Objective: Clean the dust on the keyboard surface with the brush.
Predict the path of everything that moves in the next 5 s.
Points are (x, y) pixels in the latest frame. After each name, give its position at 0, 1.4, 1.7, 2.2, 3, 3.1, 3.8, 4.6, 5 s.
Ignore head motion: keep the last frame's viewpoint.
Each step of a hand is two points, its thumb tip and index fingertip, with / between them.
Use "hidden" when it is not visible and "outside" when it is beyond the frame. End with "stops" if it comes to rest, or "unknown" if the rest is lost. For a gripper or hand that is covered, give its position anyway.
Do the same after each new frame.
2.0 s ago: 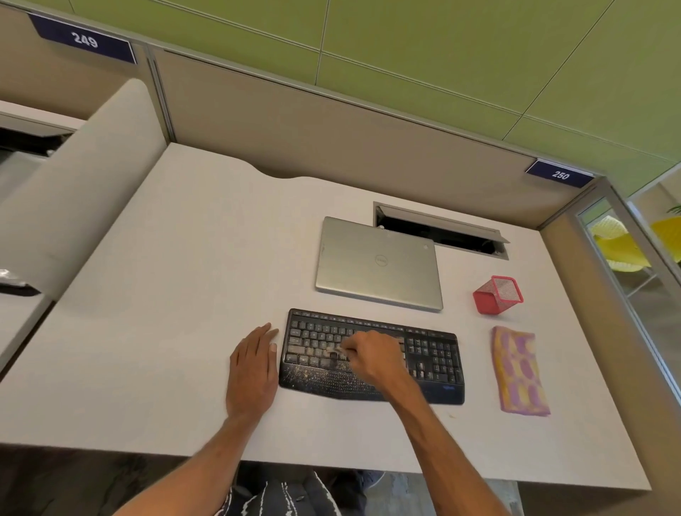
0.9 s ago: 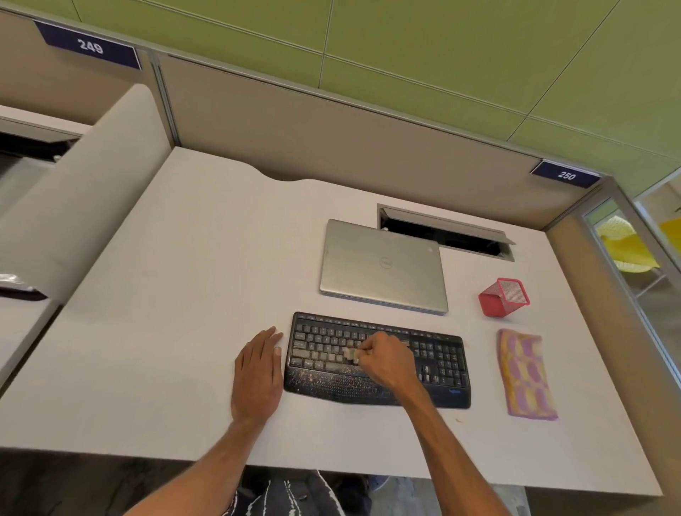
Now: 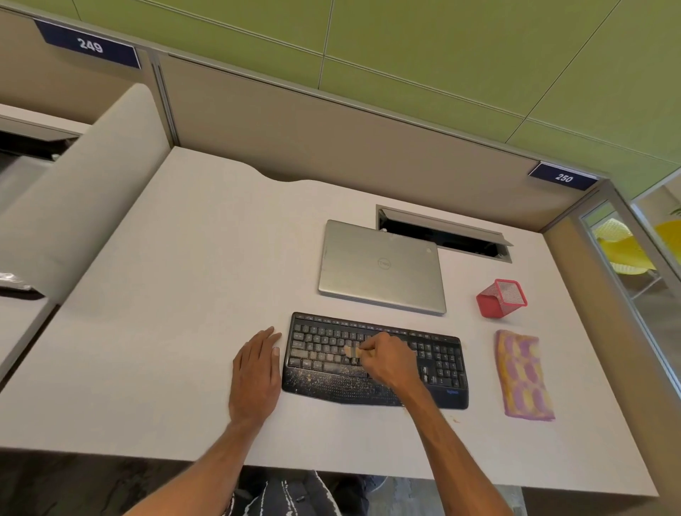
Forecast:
small cleaning brush: (354, 351) (342, 352) (349, 340) (342, 352) (343, 352) (343, 353) (342, 349) (332, 349) (336, 346)
right hand: (365, 352)/(359, 356) (345, 348)/(346, 354) (353, 337)/(351, 339) (349, 352)/(347, 359) (352, 355)/(350, 363) (352, 354)/(350, 361) (347, 344)/(348, 353) (335, 345)/(333, 346) (343, 348)/(341, 356)

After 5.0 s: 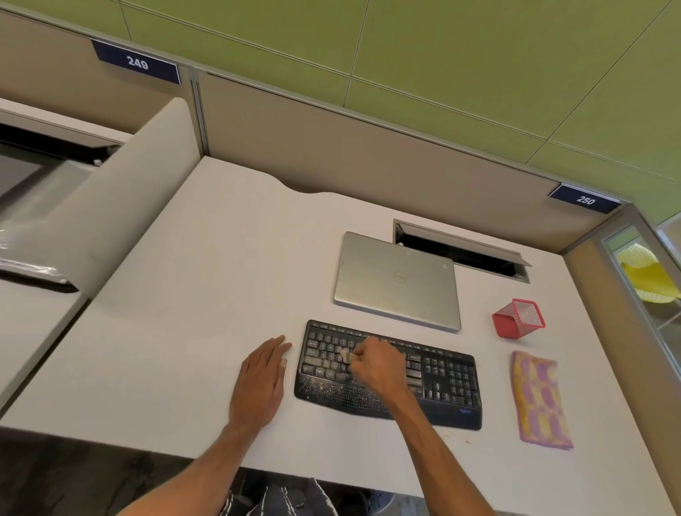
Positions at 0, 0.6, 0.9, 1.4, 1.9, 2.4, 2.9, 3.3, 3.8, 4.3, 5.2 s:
right hand: (356, 358)/(354, 365) (359, 353)/(358, 359) (355, 350)/(352, 353) (361, 360)/(358, 367) (356, 359)/(353, 365) (344, 354)/(343, 360) (345, 352)/(345, 358) (355, 344)/(351, 349) (346, 357)/(344, 366) (350, 351)/(348, 360) (352, 340)/(355, 352)

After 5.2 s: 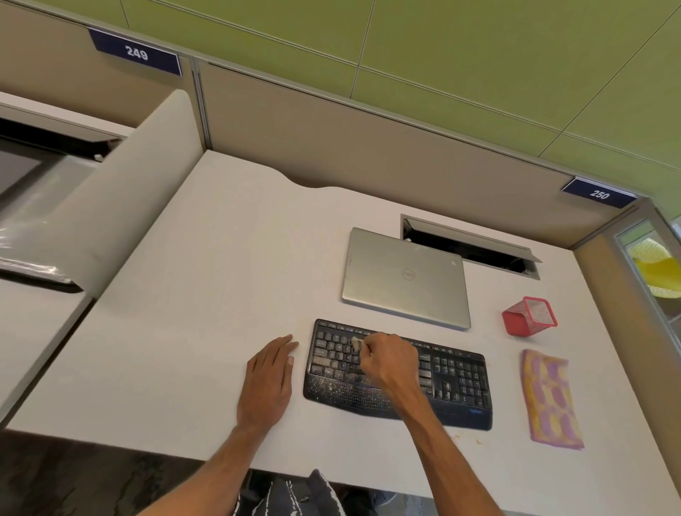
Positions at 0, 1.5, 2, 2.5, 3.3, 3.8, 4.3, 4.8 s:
small cleaning brush: (360, 345) (342, 347) (344, 349) (341, 354) (340, 351) (317, 345) (313, 338) (317, 350)
right hand: (362, 341)/(365, 352) (351, 345)/(348, 353) (355, 347)/(352, 359) (354, 350)/(354, 363) (342, 349)/(351, 359) (323, 339)/(326, 348) (320, 334)/(317, 333) (319, 343)/(319, 347)

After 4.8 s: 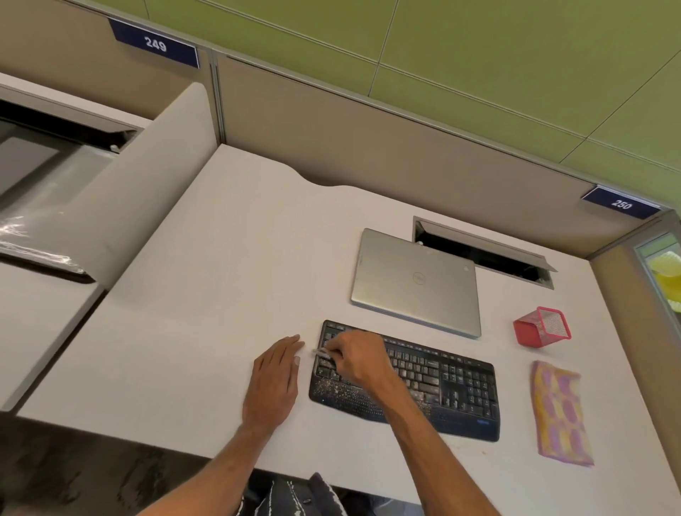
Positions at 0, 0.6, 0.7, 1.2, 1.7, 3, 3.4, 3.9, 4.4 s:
small cleaning brush: (325, 352) (333, 357) (331, 356) (330, 356) (339, 358) (341, 363) (325, 361) (333, 368) (344, 368)
right hand: (327, 346)/(327, 349) (333, 354)/(337, 364) (333, 351)/(335, 358) (333, 351)/(337, 360) (337, 351)/(341, 359) (345, 358)/(351, 370) (327, 355)/(327, 355) (342, 363)/(344, 372) (354, 364)/(350, 370)

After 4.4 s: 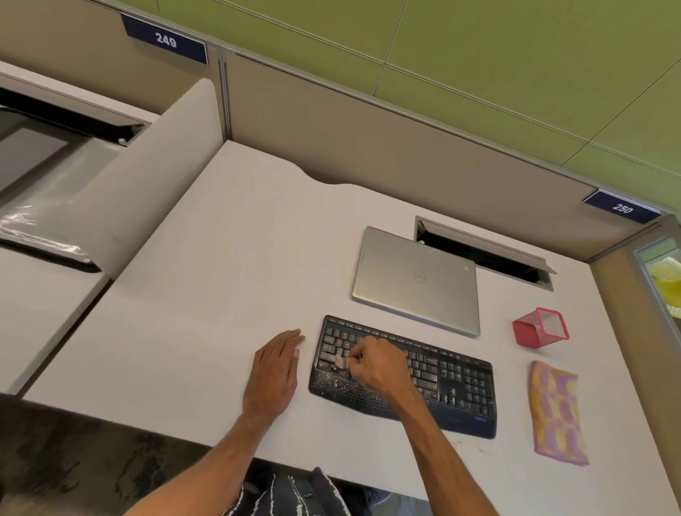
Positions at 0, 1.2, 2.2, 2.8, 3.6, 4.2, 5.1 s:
small cleaning brush: (344, 362) (343, 366) (356, 353) (349, 366) (361, 366) (364, 356) (358, 363)
right hand: (354, 358)/(349, 364) (351, 362)/(350, 371) (366, 351)/(362, 358) (357, 362)/(355, 368) (367, 361)/(364, 358) (375, 354)/(370, 361) (369, 367)/(367, 374)

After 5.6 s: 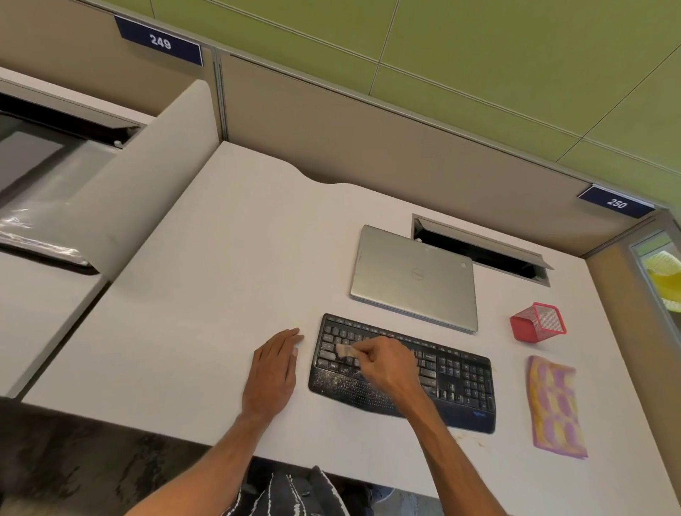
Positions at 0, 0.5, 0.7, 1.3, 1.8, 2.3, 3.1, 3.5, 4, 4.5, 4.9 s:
small cleaning brush: (348, 351) (355, 363) (367, 367) (369, 358) (369, 367) (377, 370) (357, 365) (372, 360) (368, 365) (378, 361) (376, 362)
right hand: (354, 348)/(351, 350) (358, 360)/(358, 362) (374, 360)/(376, 366) (380, 356)/(375, 362) (374, 367)/(376, 369) (382, 365)/(385, 365) (362, 361)/(359, 359) (380, 361)/(378, 367) (375, 364)/(373, 371) (390, 361)/(383, 366) (387, 363)/(385, 369)

